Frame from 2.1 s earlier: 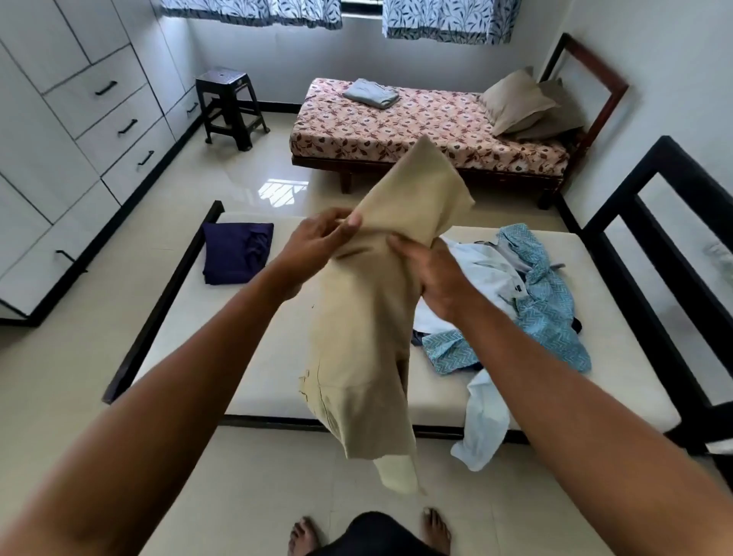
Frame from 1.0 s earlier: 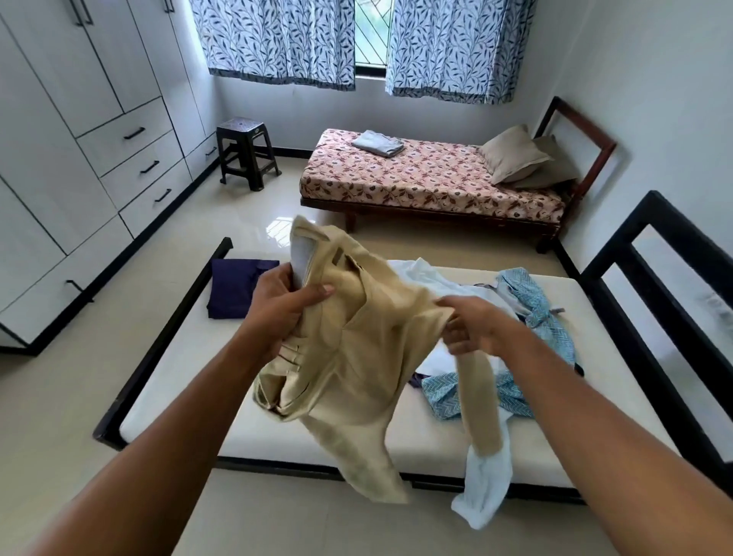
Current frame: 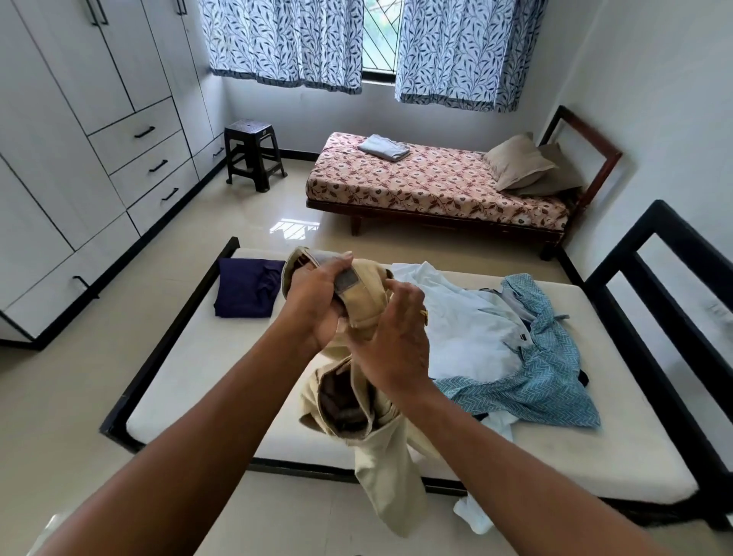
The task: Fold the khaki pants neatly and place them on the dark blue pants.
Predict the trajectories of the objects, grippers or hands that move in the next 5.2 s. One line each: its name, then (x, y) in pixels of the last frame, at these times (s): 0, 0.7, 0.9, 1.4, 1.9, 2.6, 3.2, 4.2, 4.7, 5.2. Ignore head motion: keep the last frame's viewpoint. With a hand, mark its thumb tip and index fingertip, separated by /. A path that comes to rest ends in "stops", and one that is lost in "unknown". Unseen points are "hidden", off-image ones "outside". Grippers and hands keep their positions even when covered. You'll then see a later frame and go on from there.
khaki pants: (355, 384) (412, 364) (418, 358) (388, 379) (407, 373) (383, 363) (282, 349) (335, 342) (382, 336) (376, 301)
left hand: (355, 256)/(358, 260) (399, 292)/(364, 276) (370, 266)/(364, 263) (363, 232)/(361, 239) (290, 313)/(290, 306) (302, 230)/(309, 217) (265, 205)/(283, 199) (189, 272)/(208, 284) (276, 290)/(264, 292) (250, 213)/(257, 199)
right hand: (344, 324)/(385, 287) (414, 252)/(412, 229) (422, 275)/(414, 236) (471, 342)/(470, 342) (489, 299)/(483, 282) (524, 316)/(510, 302) (453, 332)/(403, 307) (440, 252)/(468, 256) (489, 259)/(525, 252) (508, 221)/(501, 224)

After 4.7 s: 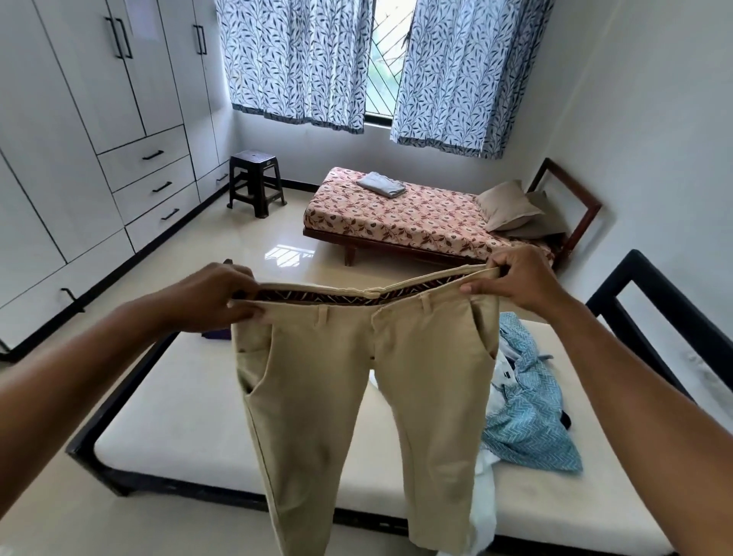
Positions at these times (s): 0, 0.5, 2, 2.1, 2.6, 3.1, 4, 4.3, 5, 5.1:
khaki pants: (361, 361) (358, 327) (382, 347) (385, 344) (369, 324) (368, 297) (361, 279) (363, 289) (339, 319) (311, 359)
left hand: (263, 311)/(252, 312) (246, 238)/(254, 226) (336, 244)/(340, 219) (342, 250)/(308, 207) (265, 268)/(289, 295) (280, 291)/(292, 294) (255, 236)/(259, 251) (266, 248)/(278, 279) (260, 255)/(283, 264) (243, 282)/(262, 288)
right hand: (465, 294)/(498, 289) (483, 260)/(477, 262) (399, 239)/(409, 244) (422, 221)/(421, 220) (440, 188)/(430, 191) (453, 159)/(441, 159) (479, 148)/(465, 148) (478, 156)/(468, 158) (456, 221)/(421, 228) (392, 277)/(376, 288)

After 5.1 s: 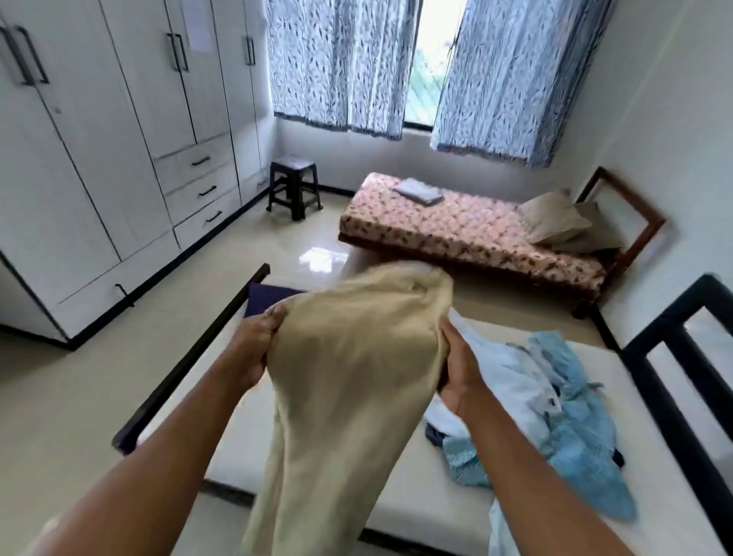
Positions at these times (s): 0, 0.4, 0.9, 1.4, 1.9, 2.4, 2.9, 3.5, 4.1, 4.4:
khaki pants: (349, 390) (336, 434) (313, 357) (339, 296) (350, 234) (315, 374) (317, 380) (320, 397) (327, 392) (328, 389)
left hand: (283, 304)/(302, 311) (258, 353)/(259, 360) (258, 294)/(261, 274) (293, 232)/(300, 228) (298, 226)/(298, 221) (232, 419)/(238, 411) (263, 400)/(259, 403) (320, 355)/(311, 356) (330, 352)/(328, 352) (313, 379)/(309, 380)
right hand: (439, 307)/(420, 316) (399, 373)/(407, 373) (383, 304)/(385, 300) (386, 248)/(390, 242) (387, 239)/(396, 236) (337, 453)/(336, 437) (335, 432)/(335, 435) (347, 363)/(355, 367) (364, 365)/(366, 371) (346, 384)/(347, 393)

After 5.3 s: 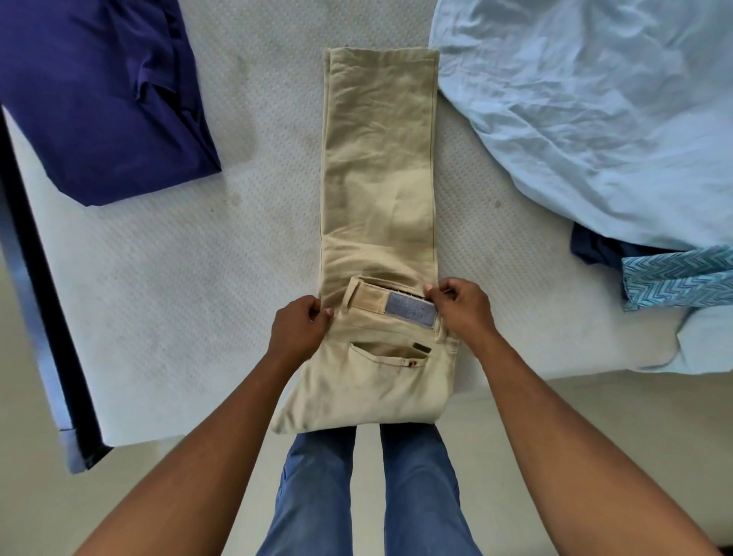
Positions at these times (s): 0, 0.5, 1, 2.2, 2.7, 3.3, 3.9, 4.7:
khaki pants: (376, 252) (374, 258) (379, 274) (377, 279) (382, 321) (388, 238) (376, 145) (339, 192)
left hand: (329, 308)/(322, 321) (314, 354)/(306, 377) (313, 384)/(299, 404) (331, 403)/(307, 388) (283, 445)/(268, 390) (210, 185)/(249, 215) (303, 92)/(268, 86) (286, 220)/(280, 212)
right hand: (426, 279)/(429, 297) (420, 328)/(426, 313) (424, 363)/(436, 343) (412, 397)/(428, 379) (462, 419)/(490, 378) (542, 224)/(504, 243) (452, 113)/(484, 74) (386, 204)/(386, 191)

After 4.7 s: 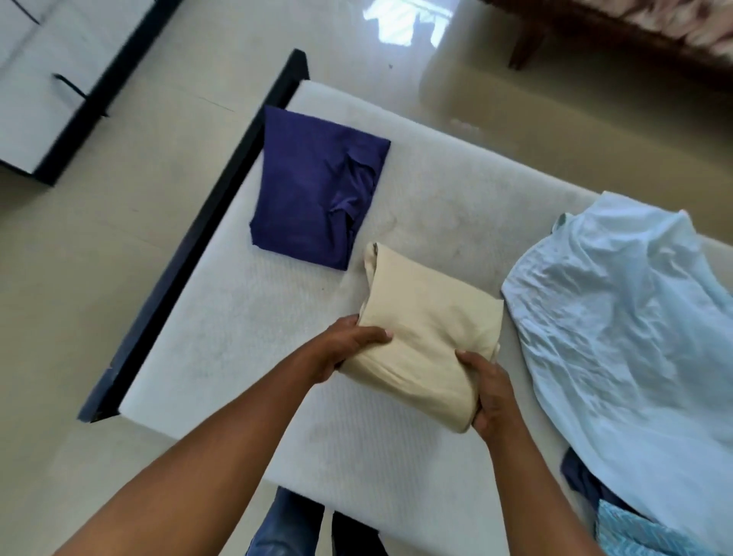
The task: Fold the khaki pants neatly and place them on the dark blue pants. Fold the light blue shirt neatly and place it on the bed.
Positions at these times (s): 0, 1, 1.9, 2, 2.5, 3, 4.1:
khaki pants: (424, 332) (311, 173) (312, 178) (304, 186) stops
left hand: (394, 335)/(382, 324) (267, 200)/(266, 202) (242, 234)/(247, 249) (247, 250)/(250, 267) (322, 339)/(316, 335) outside outside
right hand: (454, 359)/(454, 349) (346, 211)/(345, 213) (349, 243)/(350, 267) (349, 267)/(351, 289) (369, 355)/(381, 363) outside outside

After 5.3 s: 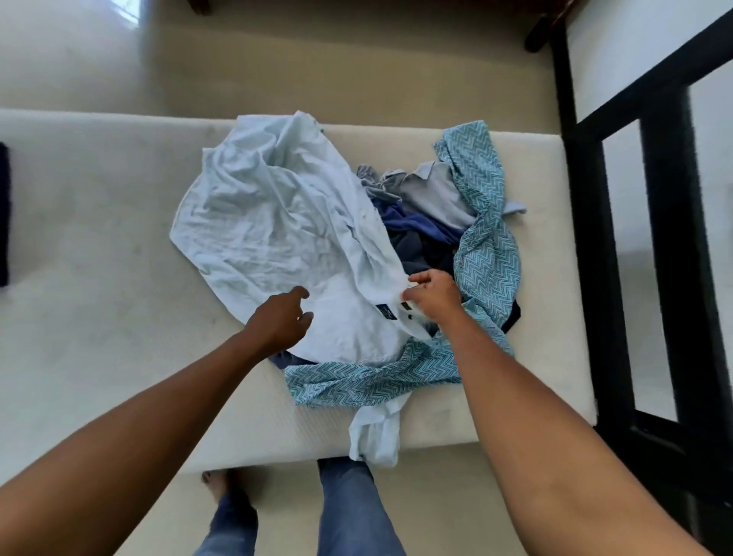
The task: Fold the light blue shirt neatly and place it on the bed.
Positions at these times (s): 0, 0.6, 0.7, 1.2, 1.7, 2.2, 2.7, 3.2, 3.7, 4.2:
light blue shirt: (298, 241) (261, 272) (221, 249) (126, 289) (105, 276) outside outside outside outside (6, 366)
left hand: (308, 313)/(304, 296) (79, 208)/(83, 114) outside unknown
right hand: (401, 300)/(408, 296) (158, 168)/(180, 205) outside unknown

